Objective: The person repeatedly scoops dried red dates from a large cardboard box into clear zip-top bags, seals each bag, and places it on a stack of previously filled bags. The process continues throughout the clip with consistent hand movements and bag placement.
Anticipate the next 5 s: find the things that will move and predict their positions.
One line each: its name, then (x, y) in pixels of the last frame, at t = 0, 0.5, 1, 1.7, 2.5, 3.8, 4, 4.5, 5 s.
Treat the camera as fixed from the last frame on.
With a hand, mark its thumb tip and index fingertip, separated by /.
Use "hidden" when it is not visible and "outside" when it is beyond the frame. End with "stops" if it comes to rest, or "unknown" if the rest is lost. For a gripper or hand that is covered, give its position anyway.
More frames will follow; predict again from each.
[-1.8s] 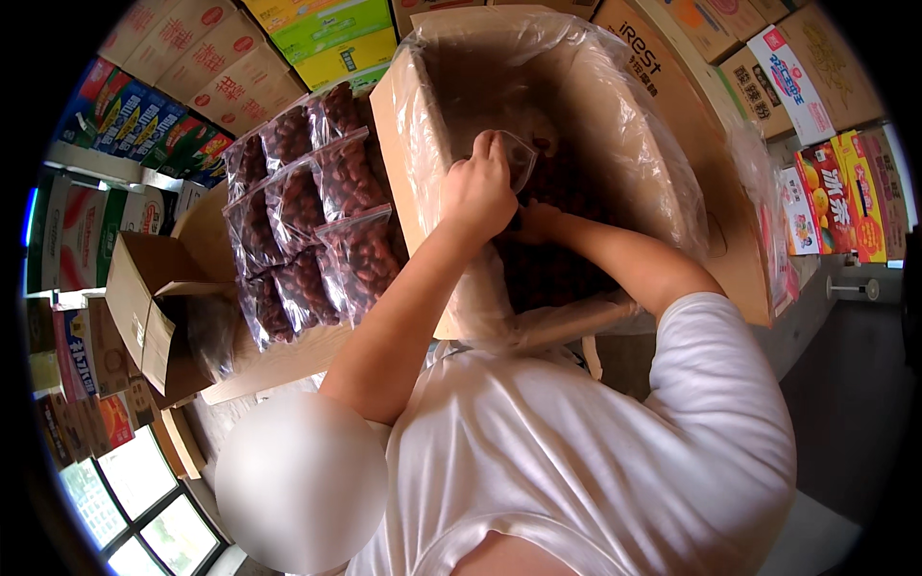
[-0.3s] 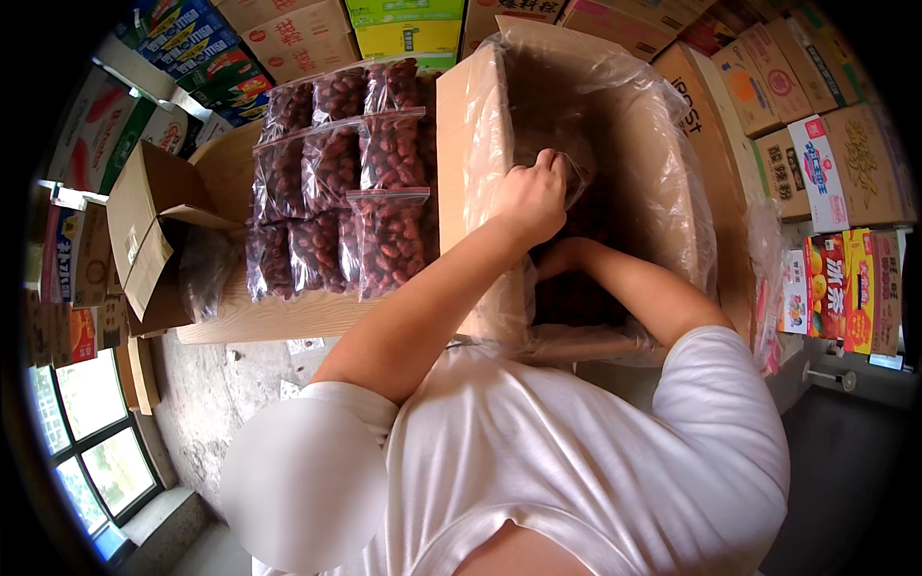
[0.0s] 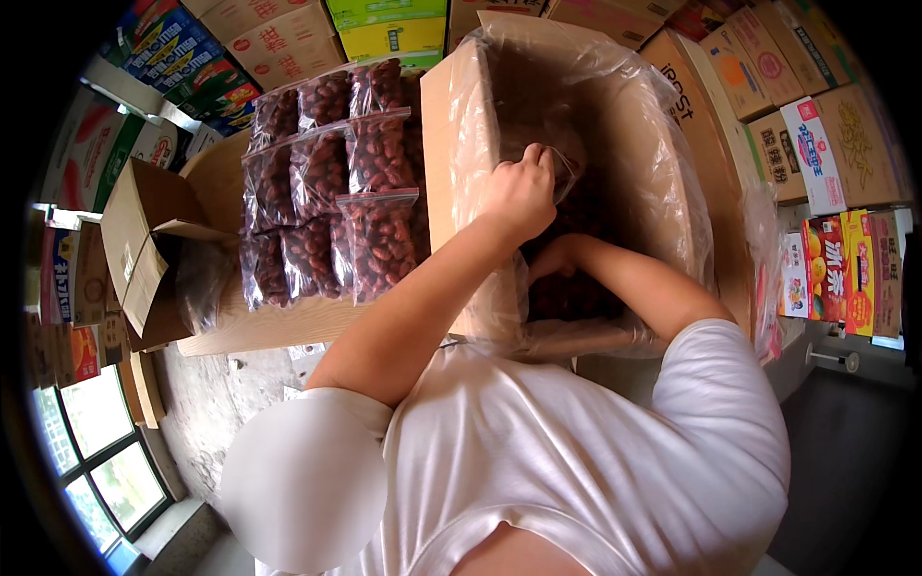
clear zip-top bag of red dates: (560, 170) (557, 179) (552, 183) (560, 176) (557, 176) (557, 177) (555, 177) (548, 177) (549, 191)
handful of red dates: hidden (571, 260) (574, 179) hidden hidden hidden hidden hidden hidden
handful of red dates: hidden hidden hidden hidden hidden hidden (545, 284) (596, 202) (570, 170)
right hand: (521, 295)/(518, 288) (565, 240)/(546, 256) (589, 148)/(559, 153) (550, 200)/(544, 194) (485, 229)/(476, 224) (520, 293)/(510, 284) (533, 290)/(532, 288) (606, 167)/(585, 188) (592, 138)/(572, 142)

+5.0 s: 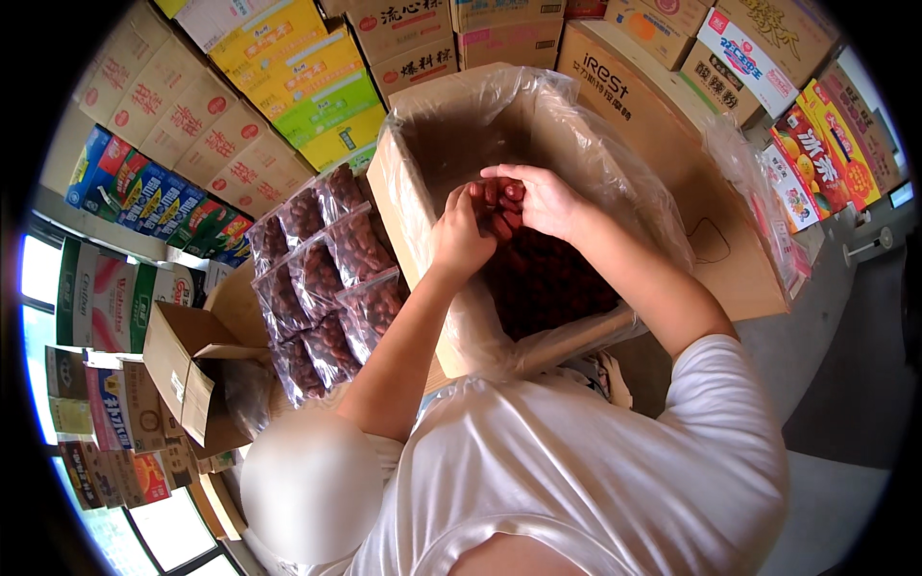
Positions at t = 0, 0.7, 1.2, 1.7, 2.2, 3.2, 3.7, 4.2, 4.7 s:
clear zip-top bag of red dates: (497, 226) (494, 221) (496, 224) (497, 224) (497, 225) (499, 225) (499, 229) (499, 226) (502, 207)
handful of red dates: hidden hidden hidden hidden hidden (554, 257) (510, 216) hidden hidden
left hand: (487, 225)/(476, 187) (475, 228)/(472, 189) (469, 230)/(480, 194) (472, 236)/(479, 206) (476, 229)/(478, 207) (479, 234)/(480, 205) (481, 236)/(483, 205) (473, 233)/(479, 200) (459, 217)/(463, 188)
right hand: (503, 166)/(491, 177) (501, 181)/(486, 176) (512, 201)/(523, 202) (511, 193)/(525, 207) (531, 301)/(530, 281) (541, 272)/(540, 263) (515, 225)/(497, 208) (516, 213)/(517, 203) (525, 179)/(535, 182)

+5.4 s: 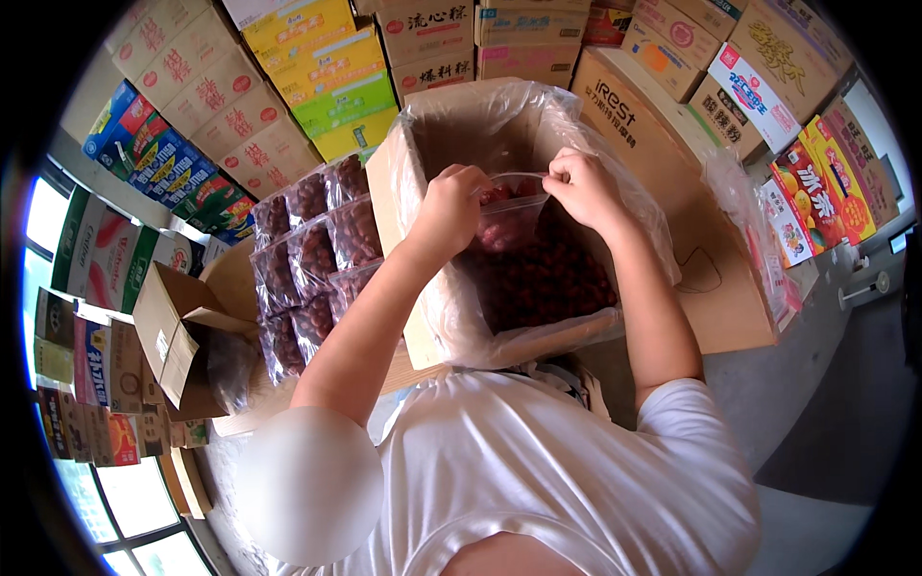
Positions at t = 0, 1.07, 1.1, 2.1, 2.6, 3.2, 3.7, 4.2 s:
clear zip-top bag of red dates: (507, 216) (500, 252) (500, 252) (487, 219) (437, 193) (437, 201) (417, 182) (418, 191)
left hand: (470, 193)/(483, 181) (476, 230)/(494, 209) (476, 229)/(493, 208) (451, 206)/(471, 178) (377, 189)/(384, 145) (392, 197)/(367, 168) (446, 244)/(419, 202) (437, 260)/(412, 207)
right hand: (545, 181)/(557, 183) (512, 238)/(495, 232) (510, 238)/(496, 233) (533, 185)/(556, 184) (482, 152)/(492, 165) (438, 240)/(429, 180) (441, 240)/(432, 163) (446, 257)/(439, 201)

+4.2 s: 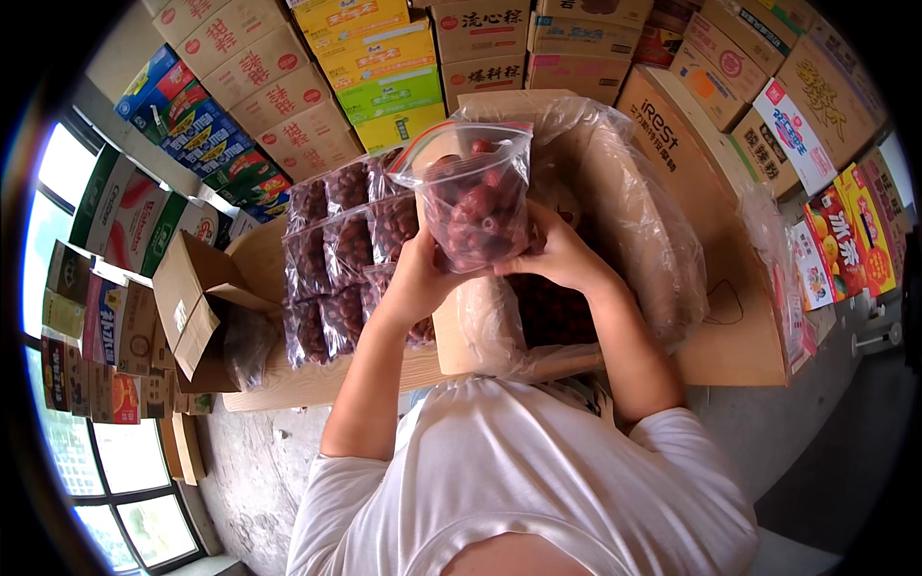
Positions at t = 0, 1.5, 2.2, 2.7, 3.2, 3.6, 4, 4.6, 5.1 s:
clear zip-top bag of red dates: (473, 199) (483, 224) (482, 242) (483, 248) (485, 255) (487, 251) (490, 258) stops
left hand: (484, 271)/(464, 214) (490, 287)/(466, 219) (492, 285)/(471, 204) (490, 280)/(471, 205) (463, 267)/(456, 221) (430, 246)/(420, 245) (471, 251)/(464, 237) (465, 239)/(463, 234) (472, 238)/(468, 232)
right hand: (496, 270)/(493, 212) (491, 280)/(494, 201) (505, 272)/(504, 195) (529, 222)/(536, 215) (538, 226)/(548, 221) (550, 212)/(558, 209) (537, 218)/(543, 200) (544, 221)/(556, 216) (536, 216)/(549, 208)

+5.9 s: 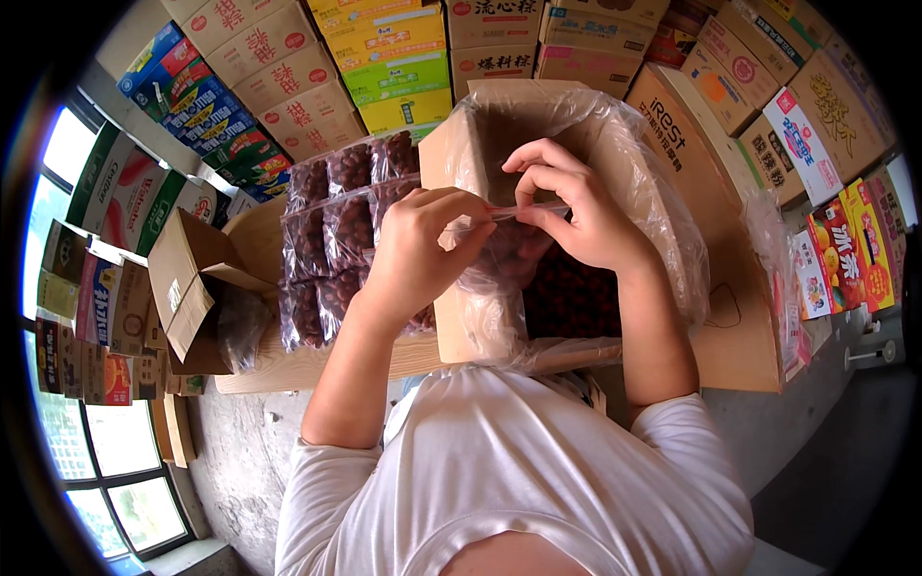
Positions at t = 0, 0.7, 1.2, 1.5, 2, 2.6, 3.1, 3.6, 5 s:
clear zip-top bag of red dates: (504, 248) (503, 248) (507, 250) (507, 253) (508, 255) (506, 254) (507, 251) (502, 247) (350, 296)
left hand: (486, 226)/(482, 219) (441, 227)/(436, 217) (455, 228)/(450, 218) (465, 228)/(461, 219) (468, 225)/(466, 216) (469, 226)/(463, 218) (456, 230)/(444, 224) (475, 240)/(454, 198) (355, 295)/(319, 278)
right hand: (521, 219)/(533, 209) (518, 214)/(528, 206) (517, 219)/(531, 211) (515, 223)/(530, 213) (514, 224)/(524, 212) (503, 225)/(511, 213) (535, 220)/(548, 206) (556, 209)/(571, 205) (614, 227)/(614, 229)

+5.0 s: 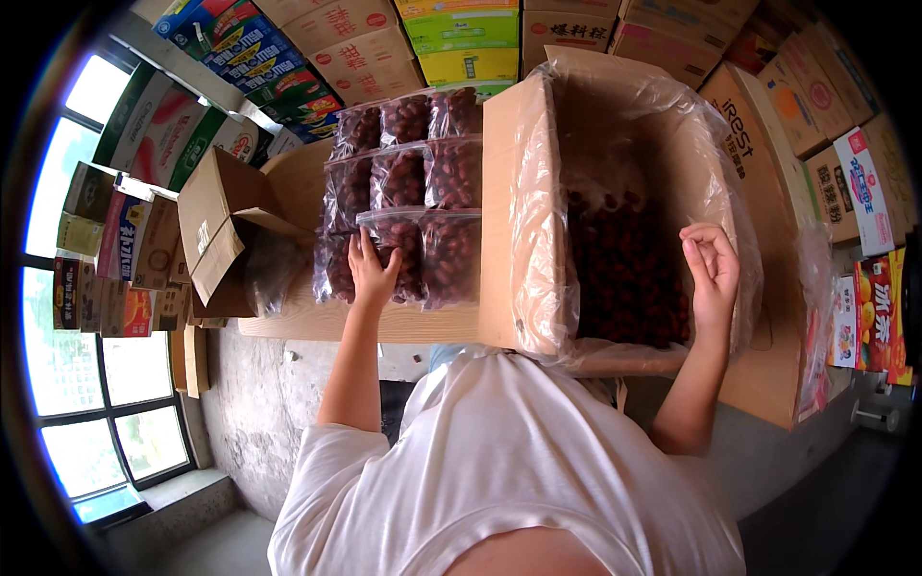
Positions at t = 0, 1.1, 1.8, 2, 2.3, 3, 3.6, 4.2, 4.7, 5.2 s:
clear zip-top bag of red dates: (392, 255) (392, 256) (372, 244) stops
empty clear zip-top bag: hidden hidden hidden hidden (282, 275) (314, 251) (402, 218) (536, 63) (641, 207) (624, 222)
left hand: (397, 252)/(360, 229) (417, 251)/(396, 214) (309, 282)/(296, 273) (311, 273)/(302, 262) (315, 258)/(310, 251) (284, 243)/(274, 235) (354, 238)/(346, 193) (416, 96)/(415, 46) (607, 232)/(619, 199) (600, 234)/(600, 222)
right hand: (687, 241)/(687, 243) (665, 254)/(666, 257) (668, 244)/(667, 242) (653, 236)/(652, 236) (606, 236)/(608, 236) (351, 274)/(345, 225) (450, 234)/(461, 231) (714, 276)/(733, 267) (623, 264)/(634, 246) (623, 236)/(634, 221)

